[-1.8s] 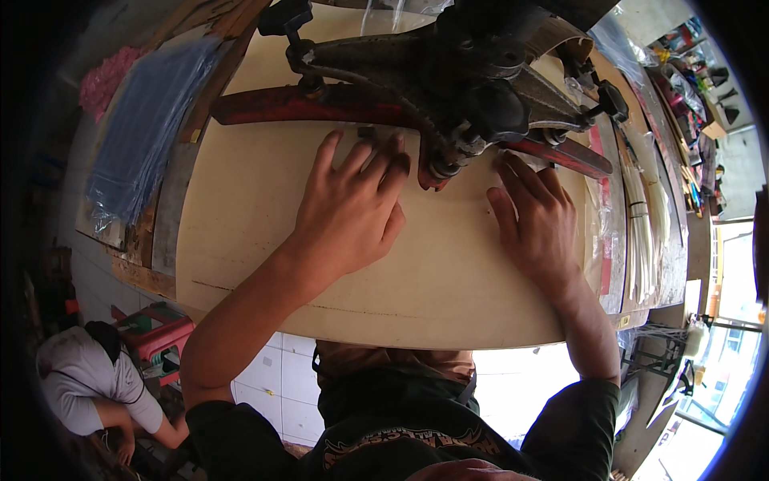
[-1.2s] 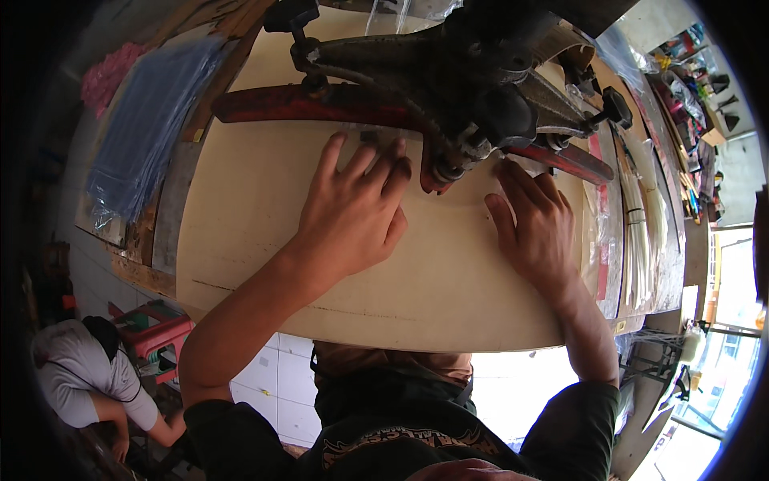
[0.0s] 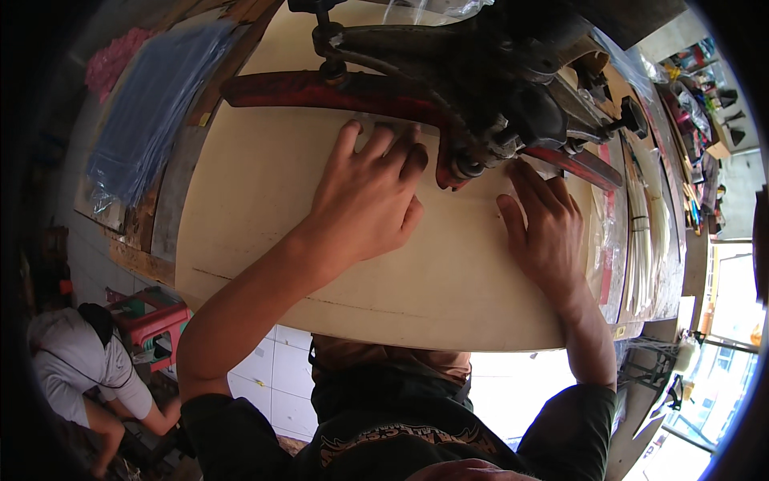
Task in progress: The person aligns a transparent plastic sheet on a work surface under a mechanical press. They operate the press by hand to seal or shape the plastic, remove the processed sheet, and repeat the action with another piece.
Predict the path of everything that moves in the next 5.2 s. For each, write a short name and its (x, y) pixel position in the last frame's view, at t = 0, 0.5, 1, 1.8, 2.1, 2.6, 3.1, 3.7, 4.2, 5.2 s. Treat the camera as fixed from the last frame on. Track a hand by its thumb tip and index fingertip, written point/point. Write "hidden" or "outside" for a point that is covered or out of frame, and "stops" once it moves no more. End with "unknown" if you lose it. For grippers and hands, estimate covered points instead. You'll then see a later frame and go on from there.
left hand: (407, 191)/(410, 154) (400, 190)/(417, 148) (397, 189)/(416, 147) (394, 187)/(411, 149) (395, 189)/(412, 148) (395, 190)/(416, 147) (399, 191)/(415, 150) (401, 191)/(413, 152) (395, 191)/(416, 148) (391, 189)/(401, 156)

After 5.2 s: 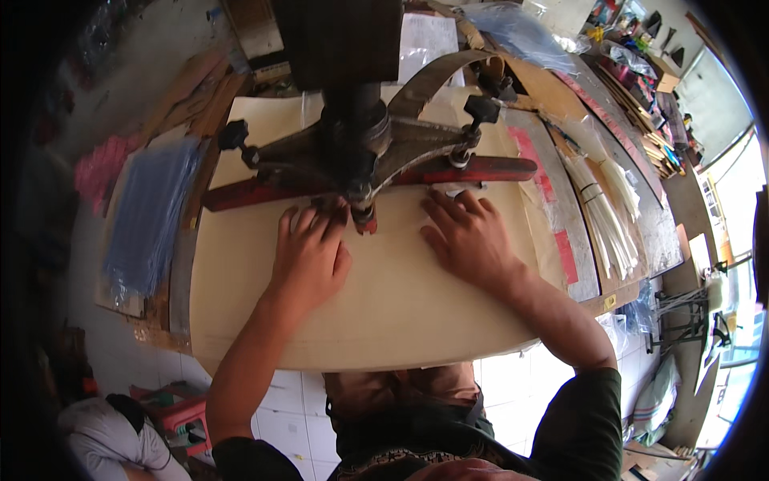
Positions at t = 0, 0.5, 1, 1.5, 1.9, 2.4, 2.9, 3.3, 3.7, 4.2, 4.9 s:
left hand: (340, 248)/(341, 221) (341, 246)/(347, 216) (346, 244)/(351, 213) (353, 248)/(356, 215) (356, 248)/(355, 220) (350, 248)/(353, 217) (348, 247)/(353, 214) (349, 247)/(354, 214) (349, 248)/(354, 215) (348, 247)/(353, 213) (347, 256)/(348, 214)
right hand: (431, 231)/(431, 202) (433, 231)/(431, 202) (437, 231)/(433, 203) (442, 230)/(434, 202) (442, 229)/(436, 201) (438, 232)/(434, 201) (438, 233)/(434, 199) (438, 233)/(435, 199) (439, 232)/(434, 199) (440, 231)/(434, 199) (474, 269)/(461, 235)

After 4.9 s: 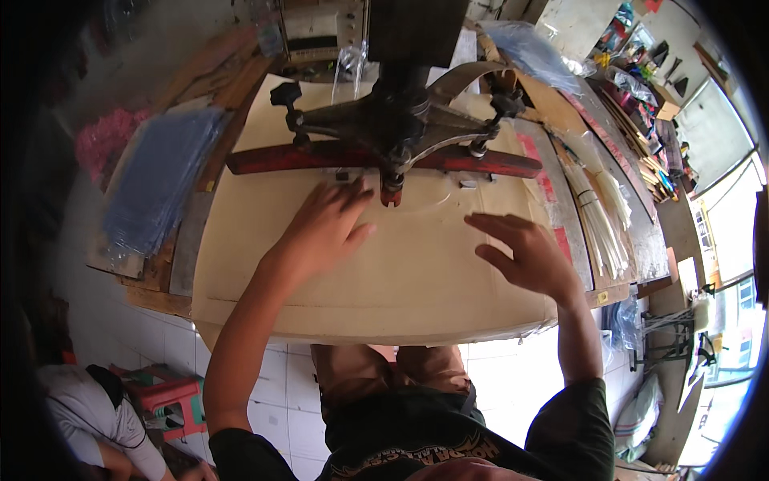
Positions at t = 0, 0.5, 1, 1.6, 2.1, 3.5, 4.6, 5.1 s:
left hand: (363, 231)/(368, 191) (262, 275)/(260, 256) (521, 461)/(562, 473) (258, 322)/(230, 302) (228, 275)/(210, 256) (232, 272)/(219, 255) (235, 273)/(225, 256) (235, 273)/(226, 256)
right hand: (482, 250)/(472, 218) (543, 263)/(538, 251) (539, 266)/(536, 255) (538, 275)/(537, 262) (538, 279)/(540, 265) unknown

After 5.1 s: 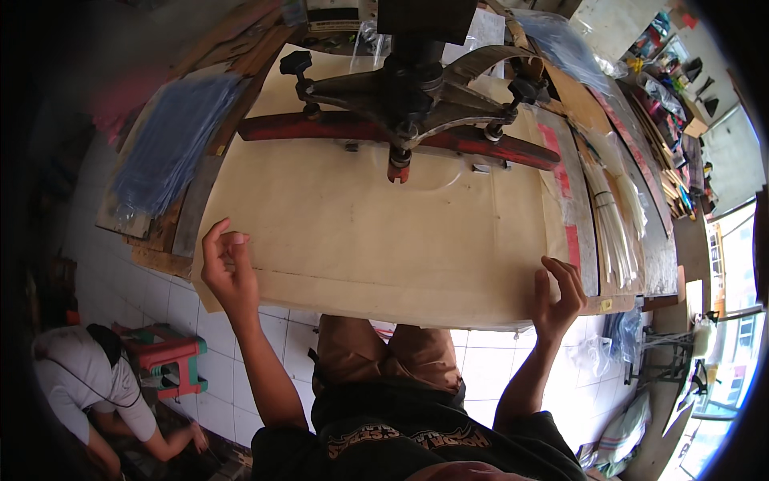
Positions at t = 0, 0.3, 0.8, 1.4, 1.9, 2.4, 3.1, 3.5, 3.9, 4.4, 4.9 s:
clear plastic bag with handle: (417, 150) (417, 150) (417, 150) (417, 150) (417, 150) (424, 138) (419, 135) (421, 134) (430, 236) (468, 337) (440, 298)

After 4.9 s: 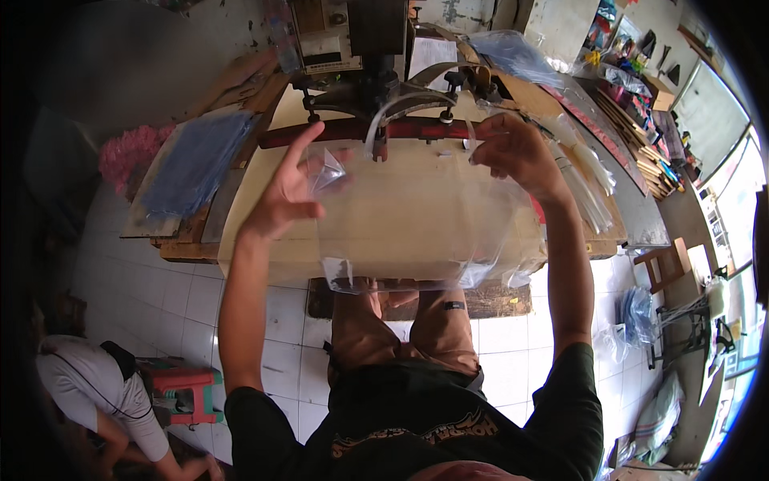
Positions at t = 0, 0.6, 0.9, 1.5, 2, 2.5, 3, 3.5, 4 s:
clear plastic bag with handle: (411, 216) (404, 254) (402, 255) (412, 254) (396, 261) (388, 265) (354, 201) (337, 191) (399, 301)
left hand: (318, 199)/(326, 131) (339, 240)/(328, 208) (334, 240)/(325, 213) (330, 231)/(330, 243) (331, 220)/(334, 219) (407, 215)/(391, 144) (463, 354)/(468, 327) (384, 280)/(387, 254) (345, 374)/(338, 368)
right hand: (477, 155)/(473, 133) (487, 251)/(485, 207) (488, 236)/(486, 213) (510, 227)/(503, 231) (502, 247)/(495, 220) (407, 214)/(407, 200) (422, 114)/(414, 116) (465, 79)/(450, 74) (508, 322)/(506, 324)

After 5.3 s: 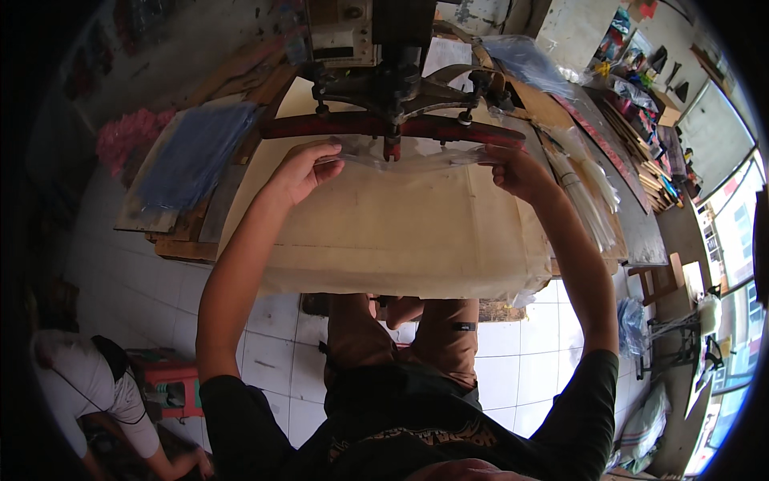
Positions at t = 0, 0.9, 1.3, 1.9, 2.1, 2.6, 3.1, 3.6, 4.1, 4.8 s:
clear plastic bag with handle: (411, 156) (408, 177) (407, 159) (407, 159) (407, 154) (407, 141) (408, 145) stops
left hand: (333, 153)/(335, 154) (336, 182)/(336, 183) (339, 165)/(338, 152) (338, 163)/(337, 157) (342, 157)/(340, 148) (343, 137)/(337, 134) (350, 162)/(343, 143) (345, 164)/(342, 146) (344, 165)/(343, 147) (341, 172)/(340, 149)
right hand: (486, 154)/(479, 154) (477, 180)/(475, 184) (478, 169)/(475, 162) (479, 165)/(476, 158) (480, 163)/(476, 153) (478, 149)/(475, 137) (473, 143)/(472, 130) (472, 164)/(471, 149) (463, 171)/(473, 151) (459, 173)/(465, 158)

